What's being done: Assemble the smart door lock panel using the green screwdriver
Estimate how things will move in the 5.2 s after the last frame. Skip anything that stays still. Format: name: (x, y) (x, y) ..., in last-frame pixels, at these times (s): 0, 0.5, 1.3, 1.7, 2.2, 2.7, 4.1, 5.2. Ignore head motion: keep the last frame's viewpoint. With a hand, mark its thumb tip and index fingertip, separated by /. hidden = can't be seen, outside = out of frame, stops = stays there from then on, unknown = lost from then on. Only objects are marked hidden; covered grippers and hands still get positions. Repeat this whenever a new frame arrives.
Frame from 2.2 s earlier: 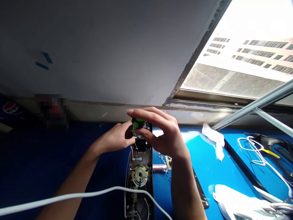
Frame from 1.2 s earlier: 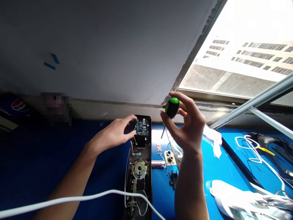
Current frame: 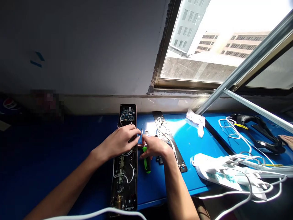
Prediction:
left hand: (139, 138)/(142, 136) (140, 137)/(143, 135) (122, 121)/(126, 120) (118, 124)/(124, 124) (119, 125)/(124, 125) (130, 126)/(135, 125) (120, 121)/(122, 123) (128, 126)/(128, 124)
right hand: (141, 159)/(141, 145) (146, 130)/(148, 127) (141, 120)/(142, 119) (127, 127)/(126, 127) (127, 127)/(127, 127) (144, 128)/(142, 127) (125, 130)/(128, 130) (127, 132)/(131, 131)

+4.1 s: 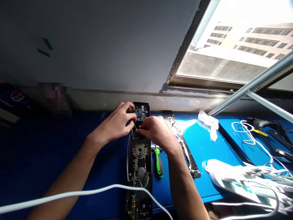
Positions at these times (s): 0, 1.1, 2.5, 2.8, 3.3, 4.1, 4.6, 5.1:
thin white wire with connector: (133, 131) (134, 129) (133, 120) (131, 125) (129, 118) (134, 119) stops
left hand: (134, 121)/(135, 123) (142, 127)/(142, 124) (129, 131)/(133, 127) (131, 133)/(132, 131) (131, 126)/(132, 121) (136, 123)/(134, 121) (137, 123)/(132, 118) (133, 124)/(130, 114)
right hand: (139, 131)/(142, 131) (141, 133)/(146, 132) (139, 120)/(139, 121) (132, 127)/(134, 124) (136, 125)/(133, 122) (149, 124)/(136, 123) (136, 121)/(132, 122) (138, 119)/(133, 120)

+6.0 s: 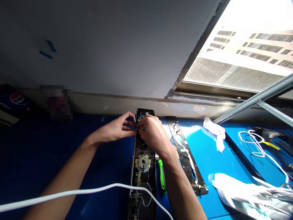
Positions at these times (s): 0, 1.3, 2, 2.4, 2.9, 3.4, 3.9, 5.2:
thin white wire with connector: (137, 130) (136, 132) (137, 131) (137, 131) (140, 128) (141, 129) (141, 130) (147, 141)
left hand: (137, 134)/(134, 122) (138, 135)/(134, 121) (140, 137)/(133, 121) (140, 136)/(133, 121) (140, 131)/(135, 123) (141, 129)/(135, 122) (141, 128)/(134, 122) (140, 172)/(132, 151)
right hand: (142, 129)/(136, 129) (141, 129)/(138, 128) (140, 130)/(138, 128) (140, 130)/(138, 128) (146, 131)/(141, 128) (147, 131)/(141, 129) (146, 132)/(141, 131) (144, 175)/(140, 174)

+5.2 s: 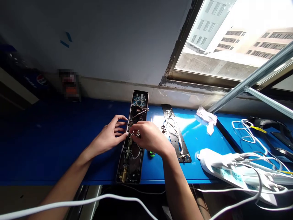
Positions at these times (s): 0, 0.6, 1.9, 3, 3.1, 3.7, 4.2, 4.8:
thin white wire with connector: (139, 113) (139, 113) (141, 112) hidden hidden (137, 107) stops
left hand: (130, 133)/(126, 121) (129, 147)/(129, 126) (143, 112)/(144, 108) (143, 105)/(141, 102) (143, 105)/(141, 103) (142, 96)/(144, 96) (142, 99)/(145, 98) (142, 100)/(145, 99)
right hand: (133, 134)/(130, 135) (141, 156)/(138, 161) (151, 118)/(150, 121) (151, 106)/(152, 103) (148, 105)/(149, 103) (148, 108)/(147, 108) stops

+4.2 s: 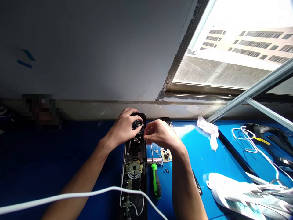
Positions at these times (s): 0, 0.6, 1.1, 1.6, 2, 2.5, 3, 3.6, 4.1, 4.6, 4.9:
thin black wire with white plug: (144, 136) (143, 135) (144, 128) (144, 129) (144, 135) (145, 144) (144, 153) (146, 177) (143, 184) (140, 181) (144, 175)
left hand: (139, 125)/(143, 123) (139, 125)/(143, 123) (140, 125)/(143, 123) (140, 125)/(143, 124) (140, 125)/(143, 124) (140, 136)/(143, 136) (140, 146)/(144, 145) (140, 179)/(145, 182) (141, 184)/(143, 185) (137, 184)/(143, 180) (136, 173)/(141, 169)
right hand: (147, 139)/(146, 140) (147, 139)/(145, 140) (146, 128)/(147, 126) (146, 128)/(147, 128) (146, 137)/(148, 131) (149, 145)/(147, 138) (148, 152)/(149, 145) (153, 197)/(153, 196) (151, 206)/(146, 204) (151, 211)/(144, 205) (150, 196)/(148, 192)

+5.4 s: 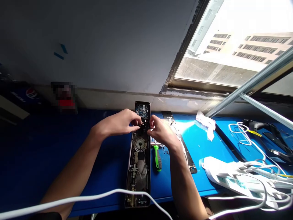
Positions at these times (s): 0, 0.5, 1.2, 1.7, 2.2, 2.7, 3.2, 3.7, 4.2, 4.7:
thin white wire with connector: (139, 124) (139, 120) (138, 118) (139, 116) stops
left hand: (140, 128)/(141, 129) (138, 117)/(140, 117) (137, 121)/(133, 116) (138, 120)/(135, 114) stops
right hand: (151, 131)/(151, 127) (149, 126)/(147, 122) (146, 124)/(143, 119) (141, 113)/(139, 114) stops

